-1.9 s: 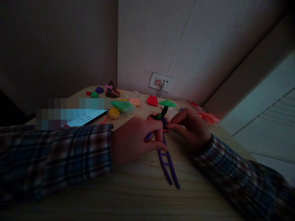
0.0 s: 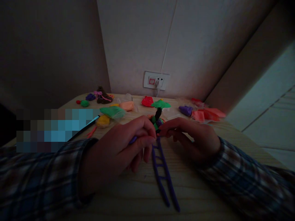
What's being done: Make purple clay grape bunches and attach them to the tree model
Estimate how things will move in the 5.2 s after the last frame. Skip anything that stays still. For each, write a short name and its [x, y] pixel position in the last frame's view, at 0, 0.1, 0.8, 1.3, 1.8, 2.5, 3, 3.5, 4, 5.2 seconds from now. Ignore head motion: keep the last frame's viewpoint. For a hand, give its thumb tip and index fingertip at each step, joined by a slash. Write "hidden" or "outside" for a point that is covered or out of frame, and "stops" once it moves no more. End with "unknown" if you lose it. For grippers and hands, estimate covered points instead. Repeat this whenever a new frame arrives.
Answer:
purple clay lump: [133, 140] [132, 139] [131, 139] [130, 135] [130, 134] [130, 135] [131, 136] [131, 137] [133, 142] [140, 151]
left hand: [156, 136]/[155, 142] [153, 134]/[156, 138] [156, 140]/[155, 142] [152, 134]/[151, 138] [152, 133]/[152, 137] [142, 134]/[145, 138] [141, 134]/[146, 138] [147, 135]/[148, 142] [159, 151]/[146, 152] [159, 155]/[153, 157]
right hand: [170, 130]/[159, 135] [171, 129]/[159, 135] [163, 134]/[164, 140] [164, 133]/[161, 137] [166, 135]/[160, 138] [159, 130]/[154, 135] [155, 131]/[148, 137] [155, 132]/[150, 130] [153, 151]/[154, 152] [166, 146]/[156, 152]

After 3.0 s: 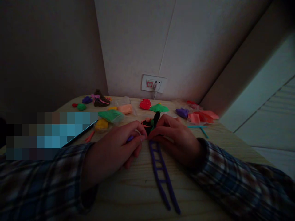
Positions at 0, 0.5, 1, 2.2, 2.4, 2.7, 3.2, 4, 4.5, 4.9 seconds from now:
purple clay lump: [130, 139] [131, 140] [133, 145] [139, 154] [137, 150] [136, 148] [120, 137] [123, 136] stops
left hand: [140, 137]/[145, 141] [146, 137]/[148, 144] [159, 153]/[146, 155] [159, 157]/[152, 159] [154, 154]/[151, 155] [152, 151]/[151, 153] [151, 137]/[143, 144] [148, 140]/[142, 141] stops
right hand: [154, 133]/[147, 139] [154, 135]/[149, 133] [153, 153]/[154, 154] [165, 148]/[155, 155] [163, 142]/[160, 149] [163, 139]/[160, 146] [159, 134]/[157, 140] [153, 137]/[146, 144] [153, 136]/[145, 139] [154, 136]/[150, 143]

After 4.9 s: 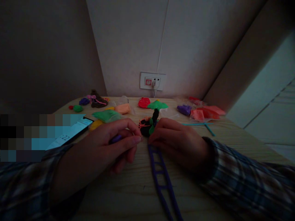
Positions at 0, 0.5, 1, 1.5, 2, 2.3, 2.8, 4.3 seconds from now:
purple clay lump: [116, 139] [121, 148] [120, 147] [124, 154] [120, 147] [120, 147] [118, 143] [118, 142]
left hand: [145, 142]/[137, 143] [152, 151]/[142, 158] [149, 151]/[142, 158] [152, 158]/[140, 167] [149, 151]/[139, 160] [146, 150]/[138, 160] [145, 145]/[138, 154] [146, 143]/[140, 154]
right hand: [153, 137]/[149, 145] [147, 147]/[146, 153] [153, 144]/[154, 153] [149, 150]/[150, 161] [158, 136]/[157, 141] [161, 137]/[163, 145] [156, 137]/[157, 146] [158, 143]/[147, 151]

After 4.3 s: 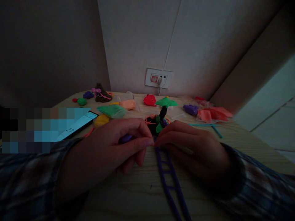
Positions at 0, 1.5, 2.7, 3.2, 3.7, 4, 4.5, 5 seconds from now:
purple clay lump: [126, 139] [133, 151] [130, 148] [133, 156] [133, 156] [132, 152] [131, 150] [129, 144]
left hand: [156, 141]/[149, 152] [160, 162]/[147, 169] [156, 153]/[153, 167] [155, 164]/[157, 180] [156, 164]/[157, 184] [157, 159]/[157, 175] [155, 158]/[154, 176] [156, 149]/[159, 163]
right hand: [166, 142]/[155, 150] [156, 160]/[155, 164] [163, 145]/[160, 155] [164, 149]/[161, 159] [163, 150]/[160, 162] [166, 150]/[165, 164] [160, 147]/[157, 159] [160, 150]/[160, 157]

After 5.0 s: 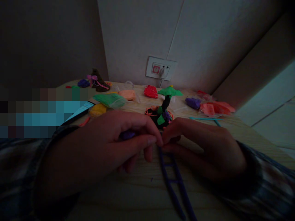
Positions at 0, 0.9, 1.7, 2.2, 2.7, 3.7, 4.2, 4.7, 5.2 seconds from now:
purple clay lump: [128, 134] [130, 142] [110, 172] [91, 199] stops
left hand: [157, 141]/[160, 155] [155, 145]/[162, 163] [152, 142]/[160, 158] [152, 128]/[158, 130] [153, 129]/[154, 130] [153, 128]/[151, 133] [150, 128]/[150, 132] [151, 133]/[155, 137] [151, 133]/[156, 139]
right hand: [161, 142]/[161, 150] [160, 145]/[155, 154] [164, 139]/[158, 146] [162, 142]/[154, 149] [168, 131]/[159, 136] [157, 131]/[147, 138] [171, 127]/[160, 134] [167, 133]/[161, 141] [168, 136]/[163, 145]

